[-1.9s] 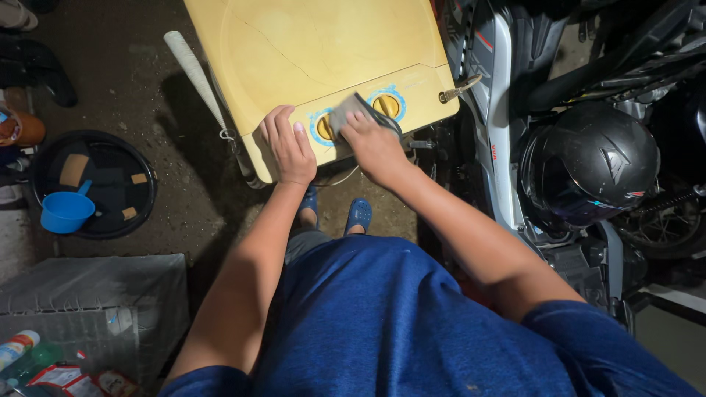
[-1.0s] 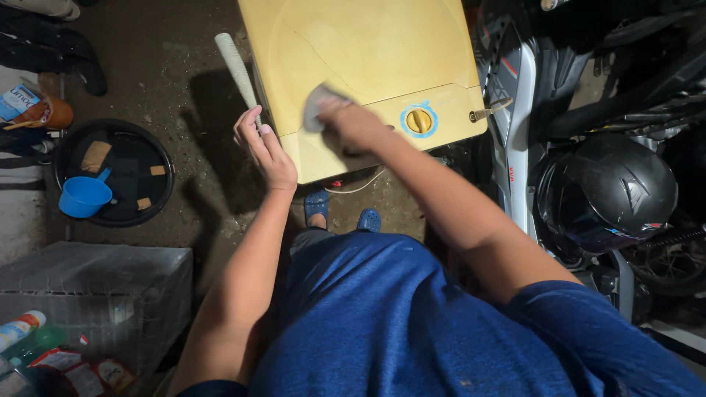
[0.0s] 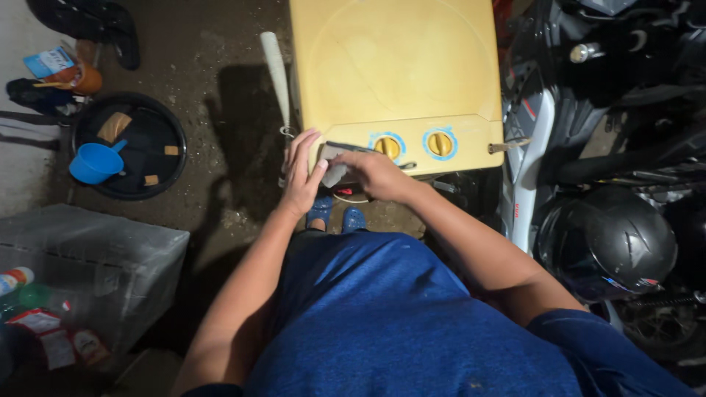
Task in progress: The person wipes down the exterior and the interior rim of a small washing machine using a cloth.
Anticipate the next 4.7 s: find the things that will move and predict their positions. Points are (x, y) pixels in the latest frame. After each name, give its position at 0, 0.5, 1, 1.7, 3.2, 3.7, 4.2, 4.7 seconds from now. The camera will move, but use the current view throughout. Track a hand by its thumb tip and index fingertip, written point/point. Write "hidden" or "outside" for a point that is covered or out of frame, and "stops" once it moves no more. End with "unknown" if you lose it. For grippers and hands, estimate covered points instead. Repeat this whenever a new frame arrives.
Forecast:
gray cleaning cloth: (340, 165) (290, 108) (310, 125) (305, 115) (439, 144) (439, 138) (440, 133) (448, 132)
left hand: (324, 163)/(316, 137) (294, 111)/(286, 111) (333, 160)/(328, 134) (341, 139)/(335, 115) (355, 134)/(358, 120) (355, 144)/(363, 125) (350, 128)/(351, 103) (357, 127)/(354, 96)
right hand: (362, 176)/(337, 163) (374, 130)/(367, 120) (375, 150)/(371, 140) (393, 148)/(391, 140) (431, 169)/(446, 134) (423, 174)/(439, 134) (426, 167)/(440, 126) (433, 165)/(450, 125)

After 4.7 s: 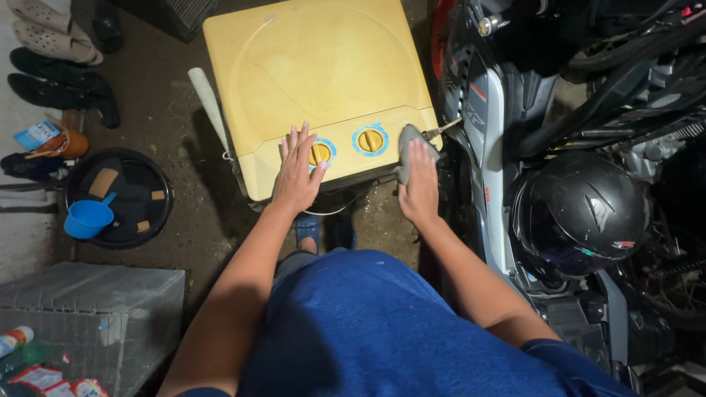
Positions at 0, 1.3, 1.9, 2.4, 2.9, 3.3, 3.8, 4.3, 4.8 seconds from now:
gray cleaning cloth: (414, 149) (358, 145) (357, 146) (423, 136) (386, 139) (418, 151) (392, 129) (395, 116) (396, 120)
right hand: (406, 183)/(413, 142) (342, 171)/(341, 136) (341, 171)/(343, 136) (427, 150)/(427, 125) (385, 151)/(391, 118) (419, 157)/(422, 143) (387, 133)/(392, 124) (384, 135)/(395, 120) (383, 132)/(397, 119)

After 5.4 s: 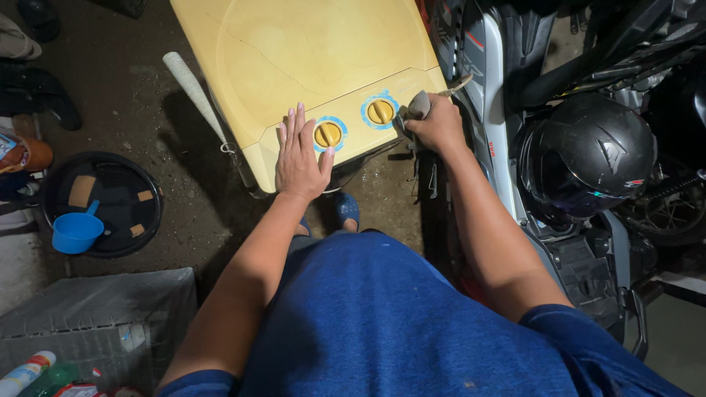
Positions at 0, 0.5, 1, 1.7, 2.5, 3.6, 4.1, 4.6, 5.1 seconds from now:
gray cleaning cloth: (417, 109) (391, 81) (407, 92) (404, 93) (361, 80) (408, 100) (406, 101) (350, 119) (344, 108)
right hand: (408, 125)/(417, 104) (385, 99)/(396, 78) (399, 112)/(409, 90) (400, 109)/(403, 89) (375, 95)/(365, 75) (398, 113)/(407, 99) (395, 119)/(408, 103) (341, 132)/(351, 120) (343, 126)/(351, 113)

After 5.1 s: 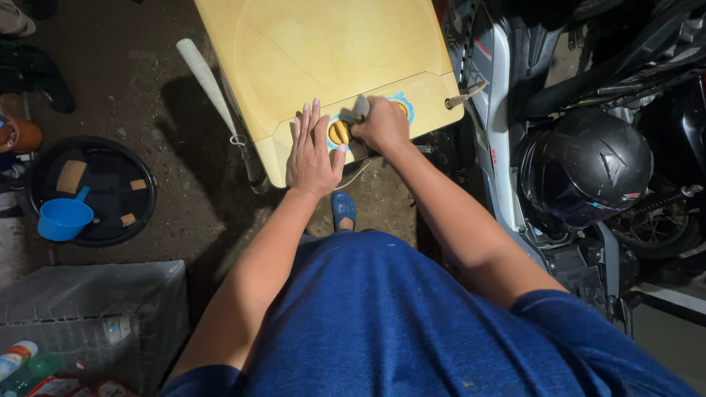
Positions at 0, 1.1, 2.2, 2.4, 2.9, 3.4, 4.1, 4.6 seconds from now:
gray cleaning cloth: (359, 110) (364, 116) (438, 137) (443, 139) (359, 105) (346, 100) (364, 109) (344, 97)
right hand: (356, 128)/(365, 115) (358, 131)/(368, 118) (421, 132)/(434, 129) (424, 135)/(436, 133) (351, 117)/(364, 105) (346, 112)/(351, 101) (363, 124)/(373, 108) (341, 112)/(347, 97)

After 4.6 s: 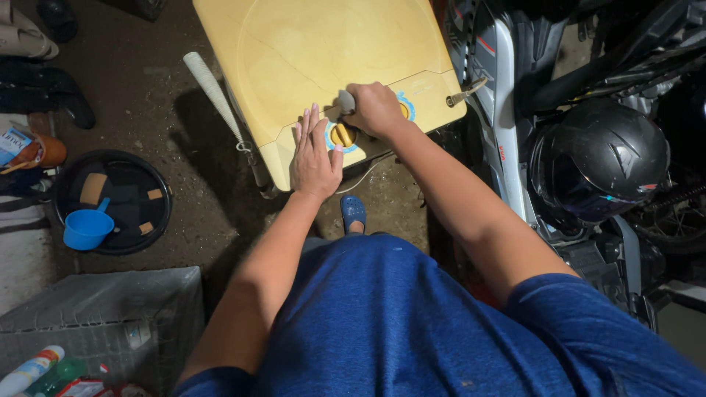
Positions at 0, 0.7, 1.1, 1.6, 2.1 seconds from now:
gray cleaning cloth: (345, 104) (359, 120) (365, 93) (334, 110) (398, 120)
left hand: (338, 145)/(325, 118) (340, 146)/(327, 118) (331, 149)/(324, 118) (327, 150)/(321, 114) (321, 139)/(315, 114)
right hand: (343, 118)/(349, 103) (356, 143)/(367, 126) (357, 112)/(369, 100) (346, 123)/(346, 115) (381, 132)/(395, 116)

